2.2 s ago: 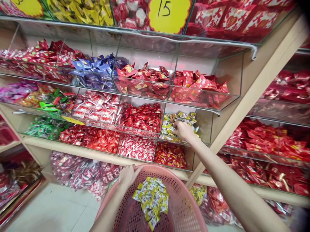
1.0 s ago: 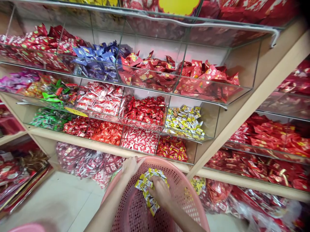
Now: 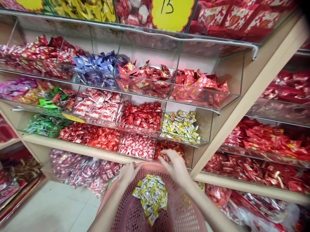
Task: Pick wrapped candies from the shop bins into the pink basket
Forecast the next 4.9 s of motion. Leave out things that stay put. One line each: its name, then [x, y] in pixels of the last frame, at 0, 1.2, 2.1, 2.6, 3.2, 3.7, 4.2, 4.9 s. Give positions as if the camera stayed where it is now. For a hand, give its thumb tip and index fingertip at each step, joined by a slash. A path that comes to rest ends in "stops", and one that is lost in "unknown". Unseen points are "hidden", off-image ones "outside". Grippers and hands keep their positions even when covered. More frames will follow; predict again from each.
yellow and white wrapped candy: hidden [180, 126] [164, 155] [156, 204] [153, 203] hidden hidden hidden
right hand: [160, 158]/[160, 155] [177, 127]/[178, 124] [168, 160]/[167, 154] [157, 208]/[153, 200] [158, 208]/[152, 203] [158, 210]/[152, 202] [170, 137]/[168, 134] [175, 126]/[173, 126]

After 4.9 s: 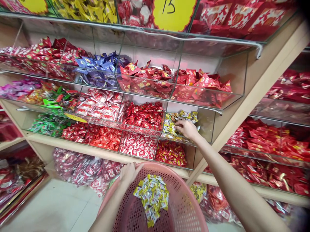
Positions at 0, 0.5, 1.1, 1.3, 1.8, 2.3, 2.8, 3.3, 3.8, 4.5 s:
yellow and white wrapped candy: hidden [178, 126] [188, 128] [166, 158] [156, 183] [151, 186] [151, 190] hidden hidden hidden
right hand: [176, 126]/[174, 126] [177, 126]/[178, 128] [189, 127]/[188, 129] [173, 157]/[171, 158] [157, 182]/[159, 185] [153, 186]/[153, 189] [155, 190]/[154, 193] [157, 191]/[156, 194] [176, 132]/[175, 132] [179, 130]/[178, 131]

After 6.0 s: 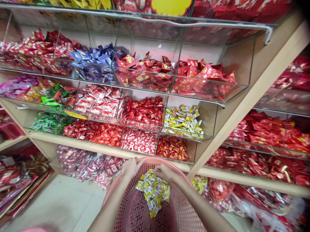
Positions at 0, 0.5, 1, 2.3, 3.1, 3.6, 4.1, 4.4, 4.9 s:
right hand: [156, 175]/[158, 177] [152, 181]/[150, 178] [156, 183]/[152, 182] [170, 127]/[174, 126] [172, 122]/[175, 125] [177, 118]/[179, 121] [179, 116]/[181, 121] [177, 117]/[179, 121] [175, 121]/[178, 120]

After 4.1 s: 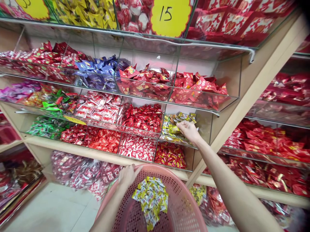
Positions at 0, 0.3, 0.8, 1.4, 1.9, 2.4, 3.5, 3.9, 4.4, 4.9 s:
yellow and white wrapped candy: hidden [175, 128] [170, 126] [170, 128] [174, 120] [174, 119] hidden hidden hidden hidden
yellow and white wrapped candy: hidden hidden hidden hidden hidden hidden [172, 129] [171, 130] [148, 178] [145, 181]
right hand: [177, 123]/[179, 128] [175, 124]/[177, 128] [173, 128]/[176, 127] [173, 128]/[175, 128] [177, 119]/[180, 120] [175, 119]/[176, 116] [172, 130]/[173, 131] [173, 132]/[173, 133] [152, 175]/[152, 179] [148, 182]/[147, 185]

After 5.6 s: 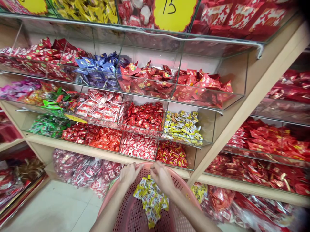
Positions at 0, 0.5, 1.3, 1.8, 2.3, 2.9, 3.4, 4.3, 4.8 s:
yellow and white wrapped candy: hidden hidden [174, 126] [153, 167] [152, 180] [151, 179] hidden hidden hidden
right hand: [153, 169]/[151, 171] [168, 130]/[170, 129] [175, 123]/[175, 125] [160, 168]/[157, 170] [152, 184]/[151, 188] [156, 181]/[152, 180] [171, 139]/[168, 138] [167, 128]/[168, 130] [171, 124]/[170, 126]

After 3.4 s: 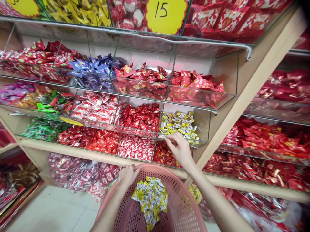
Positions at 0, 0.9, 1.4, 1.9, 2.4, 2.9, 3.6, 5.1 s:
yellow and white wrapped candy: hidden [163, 129] [164, 128] [167, 137] [148, 181] [145, 184] hidden hidden
right hand: [167, 140]/[164, 139] [164, 129]/[164, 131] [167, 125]/[166, 127] [175, 136]/[173, 136] [150, 181]/[149, 185] [147, 185]/[146, 190] [153, 169]/[150, 170] [176, 122]/[176, 126]

